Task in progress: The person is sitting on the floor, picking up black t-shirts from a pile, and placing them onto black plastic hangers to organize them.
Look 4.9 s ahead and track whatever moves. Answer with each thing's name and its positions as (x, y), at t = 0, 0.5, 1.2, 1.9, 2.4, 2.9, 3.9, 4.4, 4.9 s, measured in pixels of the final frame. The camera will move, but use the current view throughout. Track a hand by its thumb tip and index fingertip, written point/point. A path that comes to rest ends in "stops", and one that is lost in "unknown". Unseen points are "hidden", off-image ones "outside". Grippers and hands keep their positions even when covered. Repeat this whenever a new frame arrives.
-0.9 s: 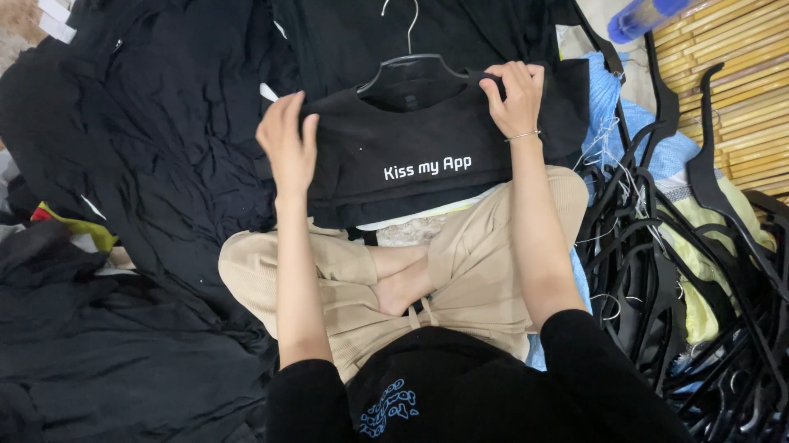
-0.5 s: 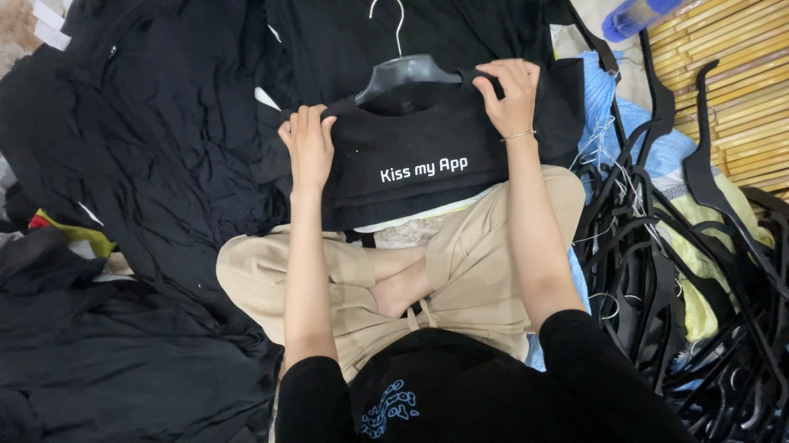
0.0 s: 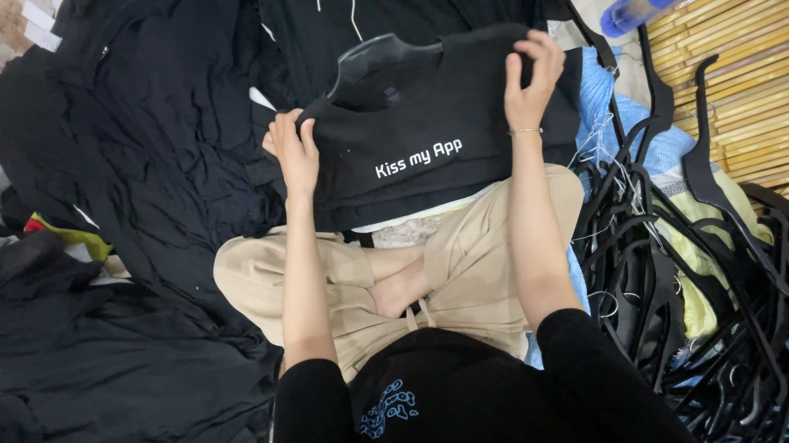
black "Kiss my App" t-shirt: (417, 138) (418, 146) (417, 148) (417, 150) (416, 160) (420, 166) (398, 78) (380, 49) (360, 23)
black plastic hanger with metal hook: (380, 52) (396, 66) (399, 65) (409, 52) (423, 60) (446, 46) hidden hidden hidden
left hand: (311, 122)/(307, 113) (326, 124)/(319, 113) (326, 122)/(320, 110) (298, 150)/(297, 159) (320, 199)/(316, 188) (328, 215)/(327, 196) (295, 127)/(289, 110) (254, 78)/(252, 66) (252, 61)/(251, 47)
right hand: (510, 56)/(515, 48) (498, 63)/(506, 43) (481, 71)/(498, 63) (492, 75)/(507, 69) (504, 90)/(520, 83) (529, 89)/(547, 85) unknown

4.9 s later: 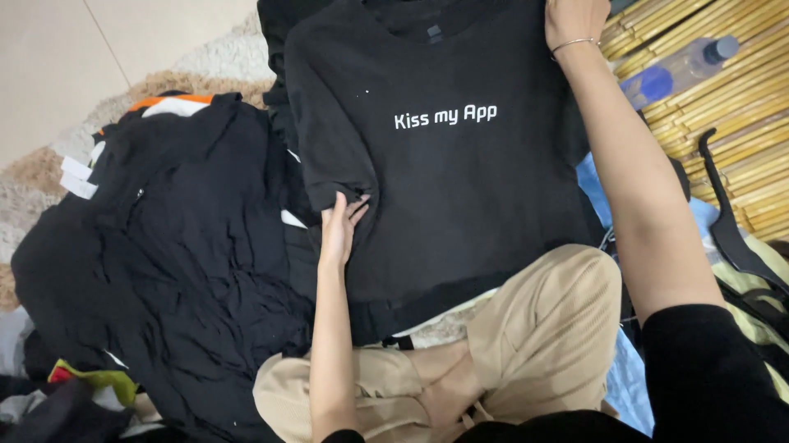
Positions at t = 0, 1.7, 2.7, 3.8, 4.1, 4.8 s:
black "Kiss my App" t-shirt: (449, 154) (445, 167) (432, 149) (450, 166) stops
left hand: (339, 193)/(332, 179) (327, 209)/(312, 192) (374, 241)/(365, 232) (381, 269)/(359, 260) (369, 259)/(355, 258) (398, 299)/(380, 284)

